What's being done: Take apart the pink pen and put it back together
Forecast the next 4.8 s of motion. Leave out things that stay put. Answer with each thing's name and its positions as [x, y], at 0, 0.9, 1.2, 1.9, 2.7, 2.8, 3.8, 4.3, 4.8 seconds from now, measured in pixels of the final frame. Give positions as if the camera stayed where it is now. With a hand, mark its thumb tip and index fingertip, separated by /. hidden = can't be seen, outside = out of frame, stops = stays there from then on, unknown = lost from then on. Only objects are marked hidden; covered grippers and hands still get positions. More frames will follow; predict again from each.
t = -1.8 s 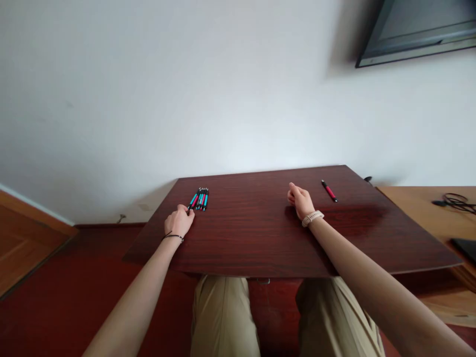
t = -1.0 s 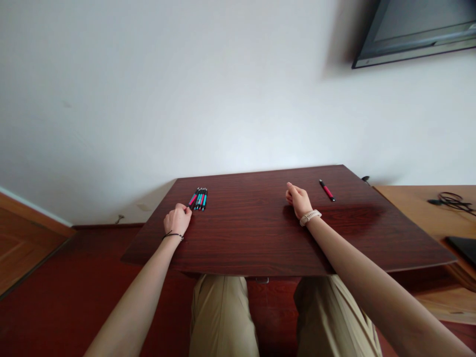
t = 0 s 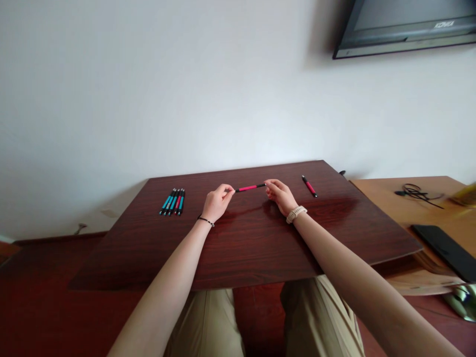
left hand: [234, 193]/[233, 194] [233, 191]/[232, 197] [231, 191]/[227, 202] stops
right hand: [267, 183]/[267, 184] [262, 186]/[264, 201] [261, 188]/[264, 205] [259, 194]/[259, 190] stops

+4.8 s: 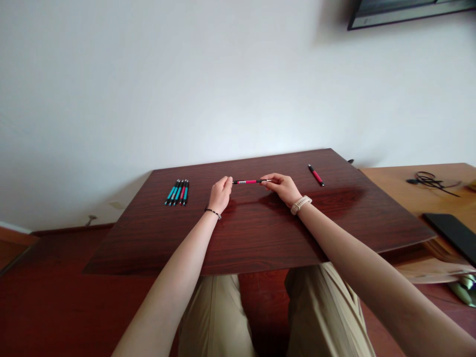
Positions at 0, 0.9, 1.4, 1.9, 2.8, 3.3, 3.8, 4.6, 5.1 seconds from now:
pink pen barrel: [247, 181] [248, 182] [248, 181] [248, 181] [246, 181] [237, 178] [232, 175] [211, 184] [211, 187]
black pen grip with ink refill: hidden hidden hidden hidden hidden [265, 174] [273, 173] [272, 183] [272, 184]
right hand: [262, 184]/[262, 180] [263, 183]/[263, 179] [263, 183]/[264, 179] [263, 183]/[263, 179] [264, 182]/[264, 178] [270, 177]/[270, 174] [278, 175]/[279, 174] [276, 184]/[276, 183] [276, 185]/[276, 183]

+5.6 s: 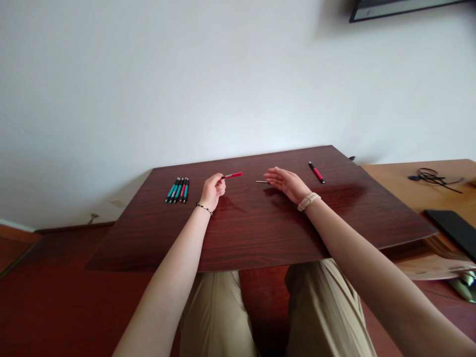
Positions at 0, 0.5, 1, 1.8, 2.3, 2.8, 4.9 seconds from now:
pink pen barrel: [233, 176] [241, 182] [247, 185] [244, 184] [244, 185] [241, 182] [253, 180]
left hand: [224, 173]/[220, 184] [230, 178]/[226, 187] [235, 179]/[233, 188] [233, 179]/[231, 187] stops
right hand: [275, 169]/[270, 172] [277, 170]/[261, 181] [276, 170]/[260, 182] [274, 171]/[259, 183] [274, 171]/[259, 183] [273, 171]/[259, 182] [260, 183]/[262, 181]

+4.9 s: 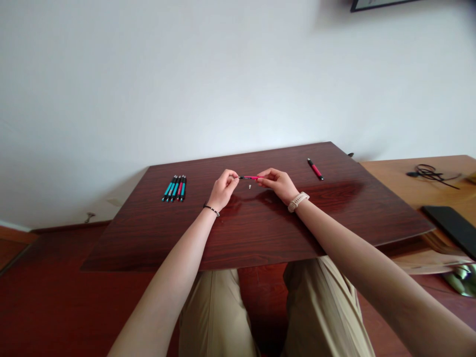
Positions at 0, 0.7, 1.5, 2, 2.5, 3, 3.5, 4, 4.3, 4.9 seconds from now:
pink pen barrel: [251, 178] [251, 178] [251, 178] [251, 179] [251, 179] [252, 179] [252, 179] [265, 166] [277, 164] [281, 184]
right hand: [257, 180]/[259, 178] [257, 180]/[259, 179] [258, 181]/[259, 179] [258, 181]/[260, 178] [258, 181]/[259, 179] [258, 181]/[259, 179] [258, 181]/[259, 179] [269, 169]/[267, 168] [277, 166]/[275, 170] [279, 179]/[277, 185]

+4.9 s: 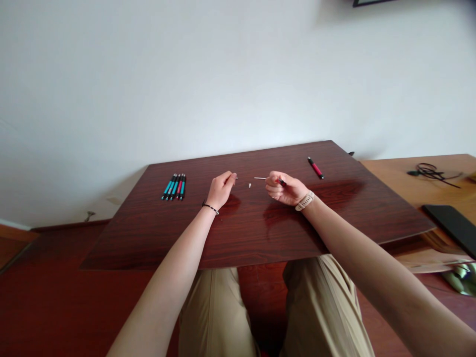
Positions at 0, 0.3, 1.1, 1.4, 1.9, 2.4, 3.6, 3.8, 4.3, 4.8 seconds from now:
pink pen barrel: [281, 182] [255, 179] [254, 180] [251, 182] [247, 179] [250, 179] [219, 164] [219, 166] [234, 167] [250, 181]
silver pen push button: [237, 178] [240, 178] hidden hidden [260, 178] [257, 176] hidden hidden hidden hidden
left hand: [236, 175]/[231, 187] [239, 175]/[237, 183] [249, 181]/[247, 184] [252, 183]/[250, 187] [239, 175]/[238, 181] [246, 184]/[244, 181] [219, 164]/[227, 166] [220, 165]/[225, 170] [239, 174]/[241, 176] [247, 185]/[251, 183]
right hand: [279, 177]/[277, 184] [264, 174]/[264, 181] [254, 184]/[254, 181] [253, 185]/[253, 183] [257, 179]/[258, 179] [259, 176]/[258, 176] [261, 175]/[258, 171] [261, 175]/[258, 171] [260, 176]/[258, 173] [258, 181]/[254, 180]

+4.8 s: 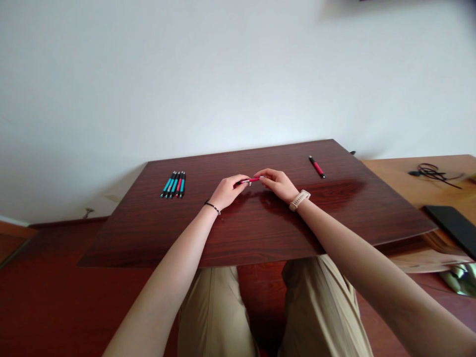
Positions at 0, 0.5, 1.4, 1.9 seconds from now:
pink pen barrel: [250, 179] [246, 178] [237, 173] [230, 176]
left hand: [248, 184]/[252, 182] [245, 180]/[243, 177] [236, 174]/[235, 172] [229, 179]/[228, 176]

